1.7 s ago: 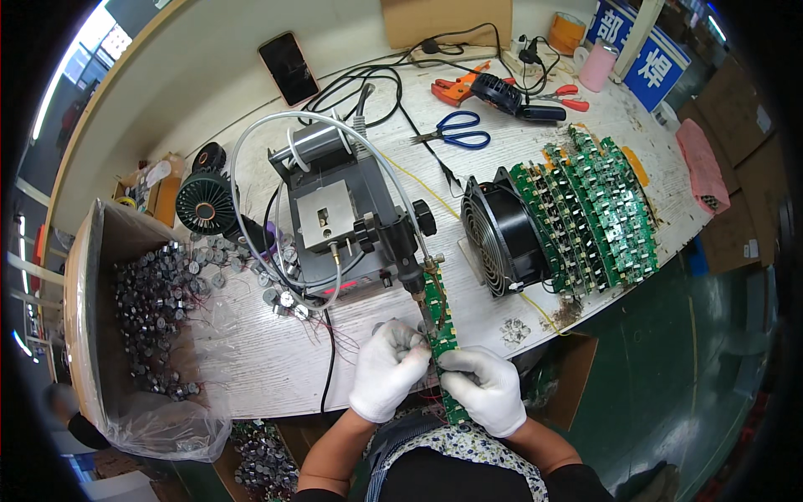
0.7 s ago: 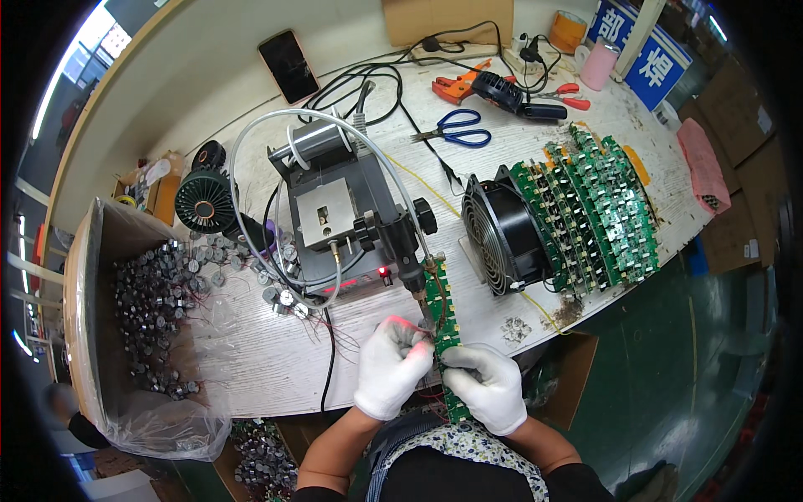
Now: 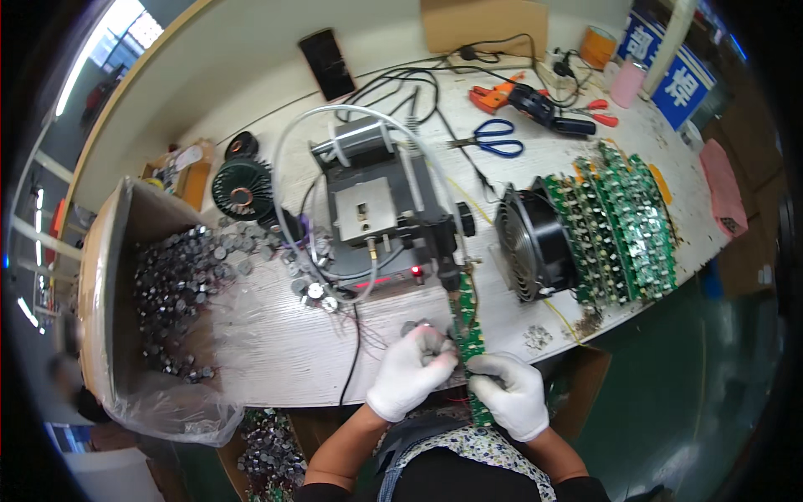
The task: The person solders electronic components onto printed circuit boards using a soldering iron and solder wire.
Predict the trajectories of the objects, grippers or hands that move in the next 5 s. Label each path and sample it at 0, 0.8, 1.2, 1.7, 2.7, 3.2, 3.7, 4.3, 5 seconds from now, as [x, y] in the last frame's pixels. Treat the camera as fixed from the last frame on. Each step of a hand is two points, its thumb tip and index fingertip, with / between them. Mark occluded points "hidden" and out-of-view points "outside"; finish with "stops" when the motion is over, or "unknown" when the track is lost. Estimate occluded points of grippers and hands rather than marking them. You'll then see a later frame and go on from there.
small round silver component with wires: [310, 301] [363, 345] [393, 367] hidden hidden hidden hidden hidden hidden
left hand: [449, 355]/[443, 349] [318, 316]/[311, 294] [405, 372]/[386, 357] [439, 393]/[441, 380] [454, 389]/[457, 378] [431, 362]/[428, 355] [444, 364]/[439, 356] [444, 349]/[440, 352] [455, 344]/[447, 344]
right hand: [477, 379]/[476, 362] [479, 377]/[478, 360] [470, 379]/[468, 365] [460, 382]/[462, 368] [474, 387]/[472, 378] [473, 383]/[474, 348] [465, 386]/[464, 356] [474, 392]/[473, 373] [476, 390]/[477, 372]

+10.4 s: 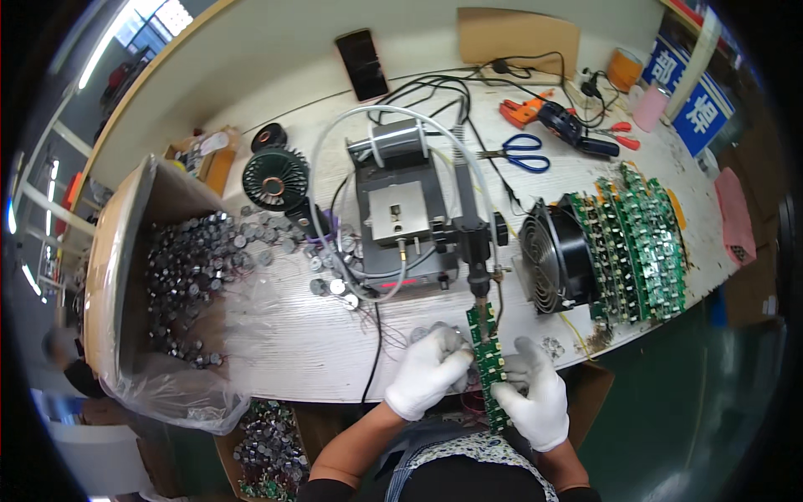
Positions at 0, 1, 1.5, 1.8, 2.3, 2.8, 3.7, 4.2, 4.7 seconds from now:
long green circuit board strip: [491, 370] [489, 373] [485, 378] [474, 376] [473, 379] [479, 378] [477, 377] [475, 381] [483, 384]
small round silver component with wires: [350, 302] hidden hidden hidden [402, 341] [406, 342] [410, 342] [410, 342] hidden
left hand: [465, 350]/[459, 357] [356, 324]/[359, 314] [361, 353]/[358, 350] [436, 392]/[441, 382] [434, 382]/[442, 369] [455, 377]/[452, 366] [457, 371]/[448, 367] [454, 366]/[449, 366] [451, 357]/[448, 357]
right hand: [496, 384]/[514, 344] [492, 379]/[502, 345] [485, 390]/[484, 374] [472, 391]/[475, 374] [475, 385]/[475, 377] [480, 386]/[481, 366] [481, 386]/[479, 360] [478, 392]/[475, 371] [487, 393]/[486, 373]

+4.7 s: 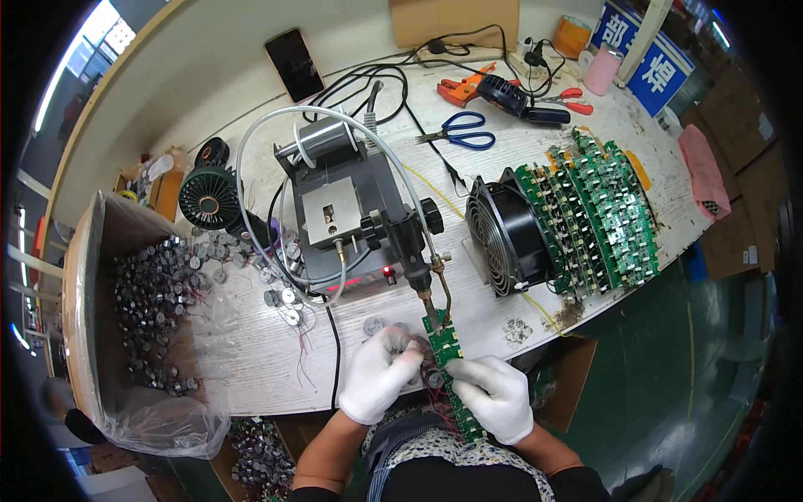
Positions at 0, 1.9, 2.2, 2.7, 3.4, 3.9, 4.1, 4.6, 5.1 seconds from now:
left hand: [416, 351]/[414, 352] [424, 337]/[420, 340] [426, 337]/[422, 339] stops

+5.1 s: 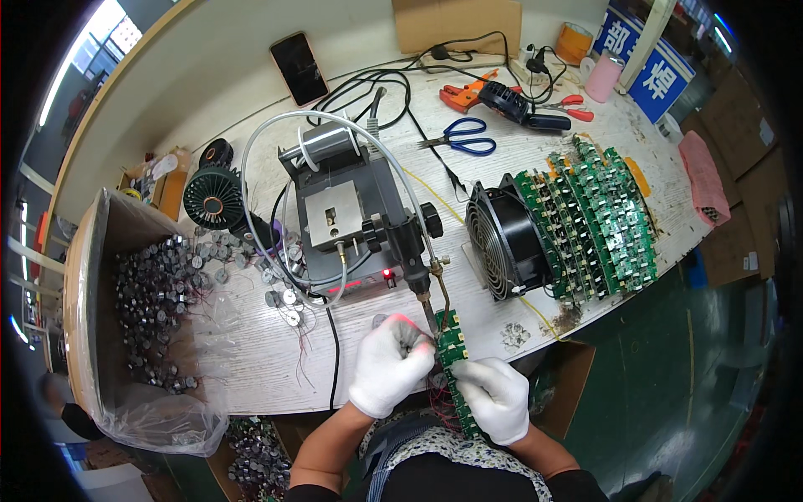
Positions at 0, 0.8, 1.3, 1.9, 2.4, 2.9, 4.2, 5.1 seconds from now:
left hand: [428, 344]/[420, 346] [424, 343]/[419, 346] [347, 337]/[345, 336] [301, 336]/[299, 326] [391, 364]/[386, 355] [411, 379]/[411, 367] [426, 380]/[417, 373] [399, 344]/[394, 338]
right hand: [464, 381]/[460, 368] [462, 382]/[457, 366] [460, 375]/[456, 361] [462, 374]/[458, 357] [450, 382]/[450, 365] [443, 387]/[445, 373] [441, 389]/[442, 375] [452, 391]/[451, 377]

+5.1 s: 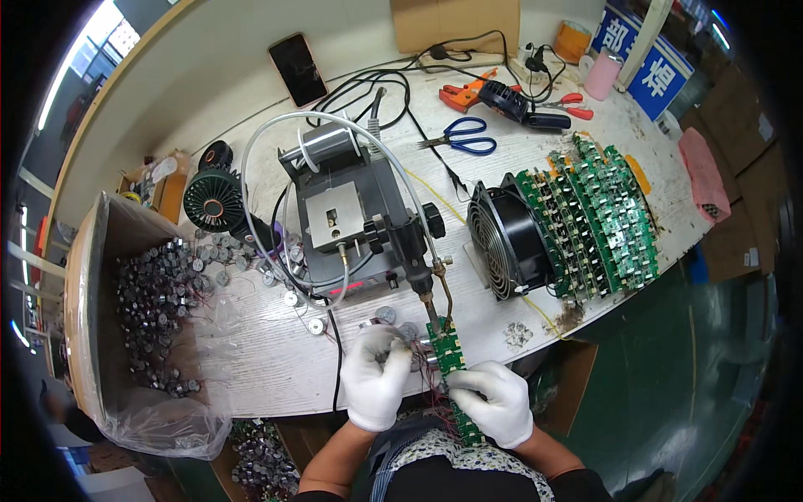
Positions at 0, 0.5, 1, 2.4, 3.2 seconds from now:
left hand: [402, 345]/[397, 339] [418, 336]/[413, 342] [422, 341]/[419, 340] [422, 343]/[413, 342] [423, 341]/[413, 346]

